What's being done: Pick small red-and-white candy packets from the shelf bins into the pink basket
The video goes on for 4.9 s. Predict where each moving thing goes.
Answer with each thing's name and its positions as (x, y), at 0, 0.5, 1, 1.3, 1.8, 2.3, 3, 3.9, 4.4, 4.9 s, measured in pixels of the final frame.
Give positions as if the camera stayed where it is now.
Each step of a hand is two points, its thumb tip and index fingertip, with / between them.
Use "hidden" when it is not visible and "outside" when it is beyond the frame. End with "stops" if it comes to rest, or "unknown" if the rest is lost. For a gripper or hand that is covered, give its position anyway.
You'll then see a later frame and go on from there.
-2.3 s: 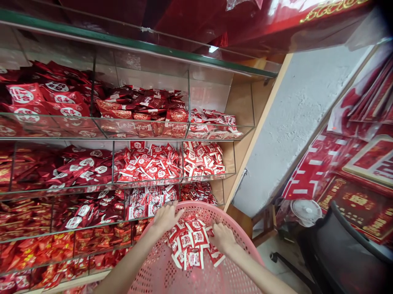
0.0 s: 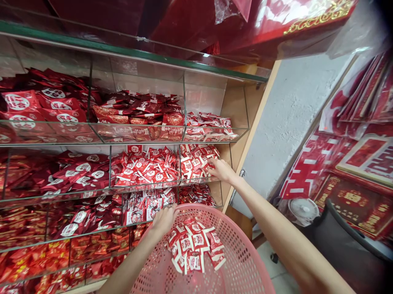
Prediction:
small red-and-white candy packet: (209, 167) (209, 202) (212, 233) (213, 231) (210, 232) hidden hidden hidden hidden hidden
small red-and-white candy packet: hidden hidden hidden hidden hidden hidden (191, 160) (203, 225) (203, 225) hidden
right hand: (209, 169)/(208, 163) (213, 198)/(208, 198) (214, 225)/(216, 232) (214, 225)/(216, 228) (210, 228)/(209, 224) (212, 196)/(210, 196) (189, 161)/(195, 151) (206, 225)/(206, 219) (200, 220)/(204, 217) (193, 233)/(188, 212)

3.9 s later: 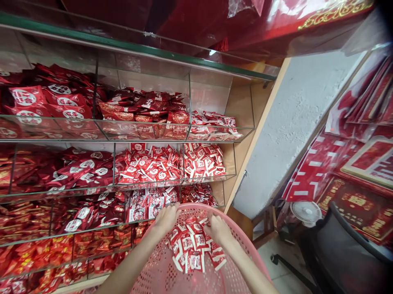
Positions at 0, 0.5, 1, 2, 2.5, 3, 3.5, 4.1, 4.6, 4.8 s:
small red-and-white candy packet: hidden hidden hidden hidden (202, 164) (215, 161) (190, 225) (188, 226) hidden hidden
right hand: (208, 225)/(208, 219) (202, 220)/(206, 217) (194, 232)/(190, 212) (201, 168)/(196, 160) (202, 169)/(201, 165) (213, 164)/(211, 165) (196, 233)/(192, 235) (194, 231)/(192, 232) stops

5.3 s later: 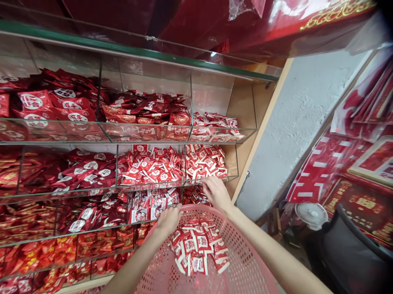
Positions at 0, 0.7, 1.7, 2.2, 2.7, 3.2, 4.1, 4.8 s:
small red-and-white candy packet: hidden (208, 171) (206, 215) (206, 219) hidden hidden hidden hidden
small red-and-white candy packet: hidden hidden hidden hidden hidden hidden (201, 165) (191, 216)
right hand: (203, 187)/(199, 183) (205, 176)/(206, 177) (211, 211)/(211, 217) (213, 220)/(213, 225) unknown

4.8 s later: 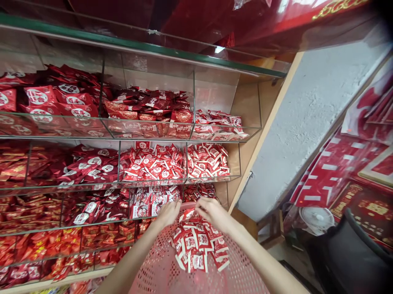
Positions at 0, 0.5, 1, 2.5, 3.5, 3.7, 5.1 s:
pink perforated plastic basket: (201, 259) (201, 258) (201, 258) (202, 263) (194, 257) (194, 254) (196, 260)
small red-and-white candy packet: (191, 214) (184, 221) (186, 222) hidden hidden hidden hidden
left hand: (180, 201)/(181, 209) (179, 199)/(179, 212) (183, 223)/(181, 209) (173, 219)/(170, 219) (181, 208)/(172, 214) (185, 204)/(176, 209) (186, 203)/(175, 208)
right hand: (198, 207)/(198, 213) (194, 218)/(188, 220) (193, 221)/(189, 223) (215, 212)/(216, 212) (211, 209)/(213, 202) (211, 208)/(212, 204) (191, 169)/(198, 165)

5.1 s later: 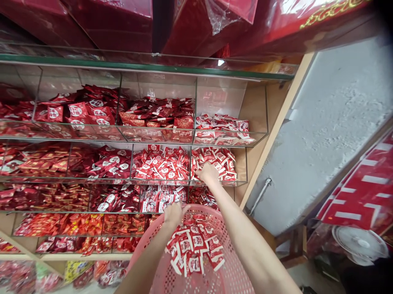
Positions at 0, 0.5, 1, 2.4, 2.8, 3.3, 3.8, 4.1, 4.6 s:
small red-and-white candy packet: (198, 174) (212, 172) (184, 216) hidden hidden hidden hidden hidden hidden
small red-and-white candy packet: hidden hidden hidden (195, 173) (214, 172) (199, 231) (169, 275) (167, 266) (166, 272)
right hand: (196, 171)/(204, 168) (209, 170)/(213, 172) (190, 225)/(186, 217) (195, 174)/(198, 177) (214, 170)/(216, 174) (206, 222)/(211, 225) (179, 263)/(182, 261) (176, 266)/(180, 268) outside/(166, 290)

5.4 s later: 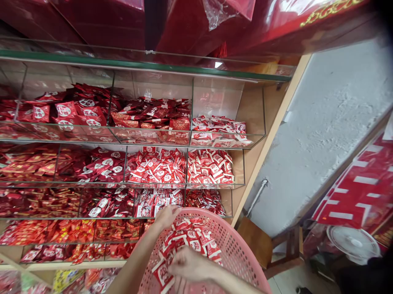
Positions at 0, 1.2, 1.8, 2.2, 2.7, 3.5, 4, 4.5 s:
pink perforated plastic basket: (197, 262) (195, 251) (197, 257) (196, 262) (197, 266) (196, 268) (196, 267) (196, 264)
small red-and-white candy packet: hidden (162, 267) (164, 272) (164, 274) (165, 274) (162, 276) (162, 273) (161, 272)
small red-and-white candy packet: hidden hidden hidden (229, 167) (207, 198) (165, 287) stops

